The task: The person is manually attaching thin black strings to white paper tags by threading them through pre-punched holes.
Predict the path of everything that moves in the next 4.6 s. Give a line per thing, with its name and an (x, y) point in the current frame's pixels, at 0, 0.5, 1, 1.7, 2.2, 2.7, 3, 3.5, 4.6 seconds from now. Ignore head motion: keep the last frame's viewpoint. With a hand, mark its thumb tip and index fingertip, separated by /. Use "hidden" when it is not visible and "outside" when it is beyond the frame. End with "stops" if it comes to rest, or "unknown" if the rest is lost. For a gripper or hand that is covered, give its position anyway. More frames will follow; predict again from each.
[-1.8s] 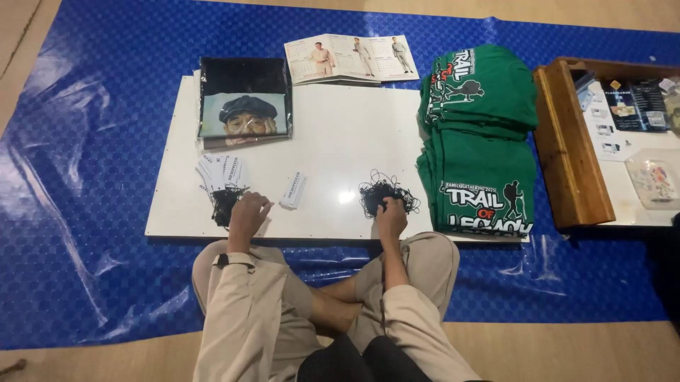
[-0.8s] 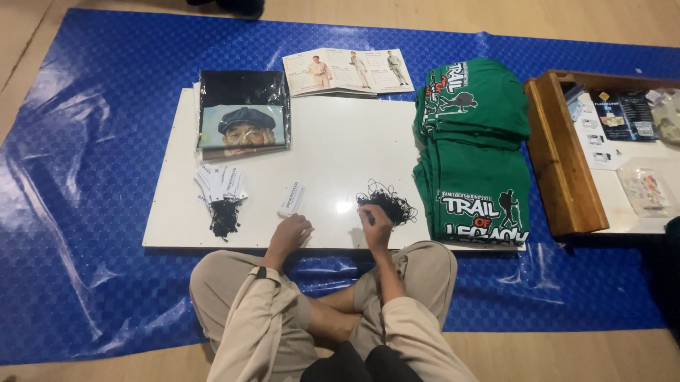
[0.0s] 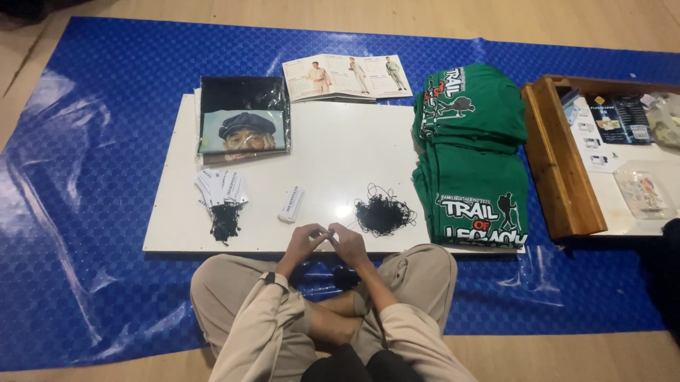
thin black string: (327, 233) (336, 222) (335, 219) (348, 225) (346, 217) (347, 219) (348, 217) (350, 217) (345, 227)
left hand: (329, 236)/(328, 233) (324, 227)/(320, 222) (317, 222)/(310, 221) (310, 222)/(312, 214) (343, 278)/(337, 278) (329, 277)/(330, 274) (326, 288)/(324, 283) (334, 299)/(329, 300) (288, 215)/(278, 209)
right hand: (324, 234)/(329, 230) (348, 219)/(349, 219) (357, 218)/(357, 215) (344, 229)/(345, 226) (344, 226)/(342, 221) (340, 222)/(340, 227) (342, 222)/(341, 225) (344, 222)/(342, 227) (342, 229)/(339, 230)

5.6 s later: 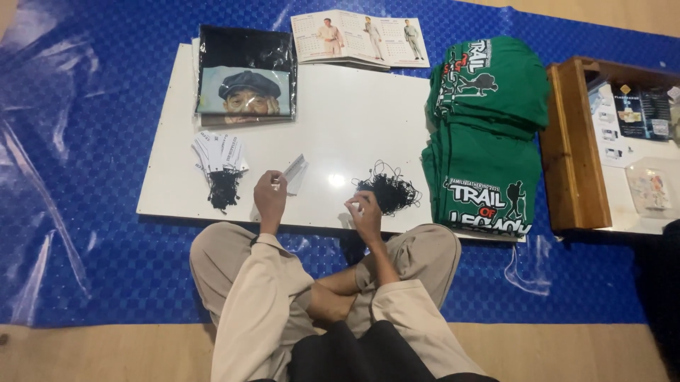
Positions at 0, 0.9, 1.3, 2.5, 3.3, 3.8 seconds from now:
thin black string: (352, 202) (332, 207) (336, 205) (336, 204) (333, 189) (338, 186)
white paper tag: (292, 171) (320, 206) (330, 210) (330, 216) (298, 195) (295, 192)
left hand: (281, 178)/(281, 176) (327, 198)/(327, 199) (333, 201)/(334, 199) (337, 202)/(335, 198) (306, 186)/(305, 184) (305, 183)/(305, 185)
right hand: (346, 202)/(348, 202) (330, 207)/(332, 206) (334, 206)/(336, 205) (337, 205)/(337, 203) (361, 193)/(362, 192) (372, 190)/(374, 190)

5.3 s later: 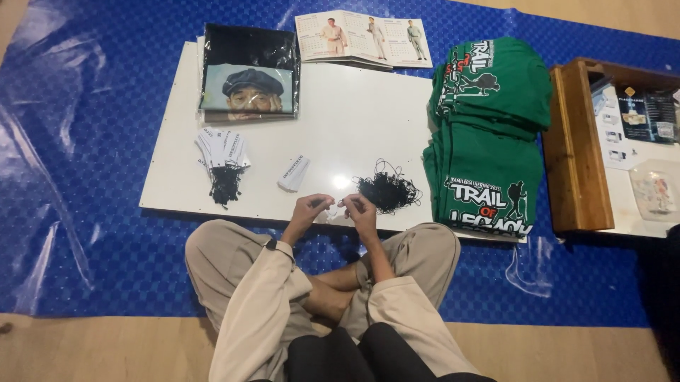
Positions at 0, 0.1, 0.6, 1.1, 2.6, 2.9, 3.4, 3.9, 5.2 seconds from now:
thin black string: (338, 204) (338, 204) (336, 201) (338, 203) (336, 203) (293, 193) (217, 143) hidden hidden
white paper tag: (335, 212) (333, 212) (329, 211) (331, 212) (327, 211) (295, 181) (218, 124) (218, 150) hidden
left hand: (335, 199)/(334, 198) (335, 198)/(334, 196) (335, 202)/(331, 195) (335, 203)/(331, 195) (335, 203)/(332, 201) (297, 177)/(299, 177) (192, 108)/(211, 111) (215, 170)/(221, 171) (314, 212)/(316, 206)
right hand: (343, 198)/(343, 199) (342, 199)/(342, 200) (339, 202)/(339, 202) (339, 202)/(339, 203) (337, 203)/(337, 202) (345, 201)/(340, 198) (344, 203)/(339, 200) (338, 206)/(334, 202) (360, 188)/(359, 188)

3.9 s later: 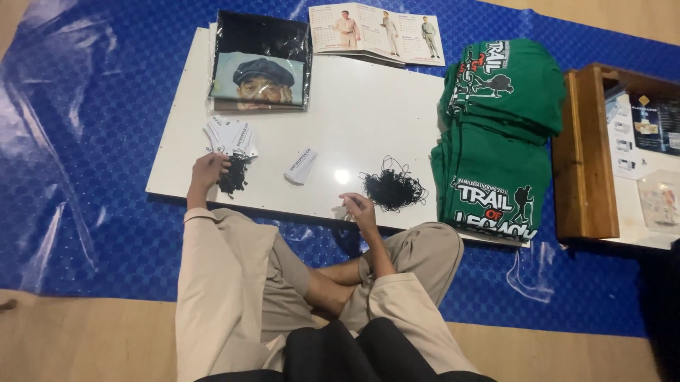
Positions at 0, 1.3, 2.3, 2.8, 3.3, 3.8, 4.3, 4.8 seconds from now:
thin black string: hidden (371, 187) (332, 206) (330, 204) (337, 202) (337, 196) (350, 194) (348, 188)
left hand: (222, 156)/(228, 157) (318, 204)/(321, 197) (332, 208)/(332, 204) (332, 208)/(328, 205) (330, 205)/(330, 200) (327, 198)/(327, 186) (327, 204)/(329, 200) (316, 181)/(319, 183)
right hand: (344, 198)/(340, 195) (366, 182)/(365, 182) (333, 208)/(330, 204) (333, 206)/(332, 202) (349, 200)/(345, 198) (349, 197)/(347, 196) (377, 186)/(377, 185) (377, 185)/(376, 184)

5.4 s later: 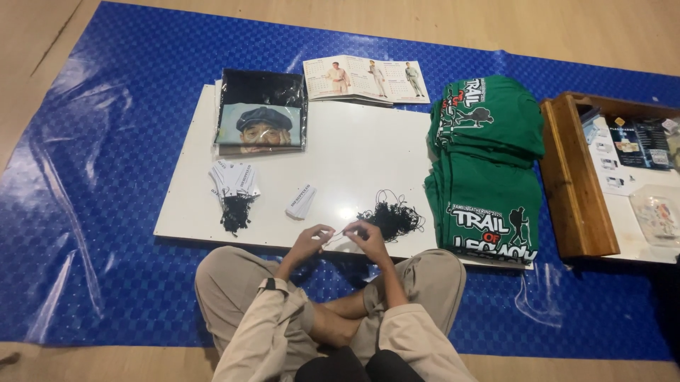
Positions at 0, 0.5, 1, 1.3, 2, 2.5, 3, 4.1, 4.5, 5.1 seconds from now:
thin black string: (339, 233) (333, 240) (334, 240) (333, 237) (337, 224) (340, 229) (323, 236) (334, 233) (349, 231) (369, 221)
left hand: (334, 233)/(334, 229) (333, 238)/(333, 241) (335, 243)/(334, 242) (331, 234)/(330, 234) (309, 213)/(310, 218) (300, 219)/(304, 226) (305, 226)/(308, 232) (333, 238)/(329, 244) (337, 248)/(334, 251) (324, 224)/(326, 226)
right hand: (344, 233)/(344, 227) (332, 247)/(332, 242) (335, 243)/(334, 239) (336, 242)/(334, 238) (356, 228)/(355, 226) (348, 243)/(346, 244) (329, 250)/(320, 235) (340, 226)/(332, 232) (355, 221)/(350, 218) (378, 214)/(374, 213)

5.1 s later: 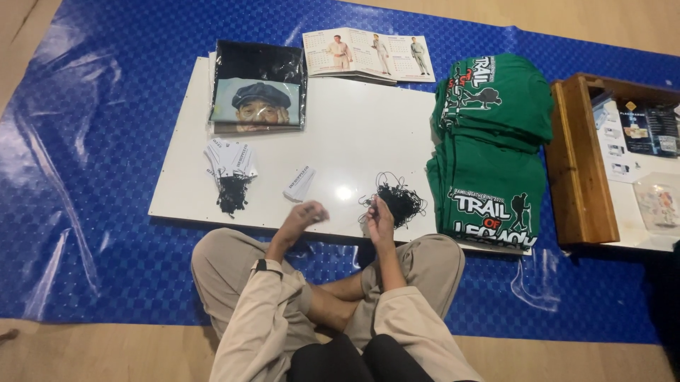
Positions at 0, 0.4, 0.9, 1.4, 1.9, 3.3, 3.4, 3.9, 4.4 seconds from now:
thin black string: (370, 205) (365, 203) (364, 202) (364, 204) (364, 204) (355, 204) (353, 204) (337, 216) (339, 217)
white paper tag: hidden (301, 182) (301, 182) (300, 181) (299, 183) (313, 213) (319, 215) (328, 216) (331, 223)
left hand: (323, 209)/(326, 210) (291, 197)/(280, 189) (292, 196)/(284, 188) (290, 196)/(283, 189) (288, 195)/(283, 189) (317, 195)/(315, 191) (322, 198)/(321, 196) (334, 210)/(332, 206) (340, 217)/(339, 214)
right hand: (379, 198)/(375, 197) (368, 202)/(368, 202) (366, 203)/(366, 203) (366, 204)/(365, 204) (365, 204)/(366, 204) (350, 207)/(353, 204) (347, 208)/(350, 206) (332, 217)/(334, 215) (337, 217)/(338, 218)

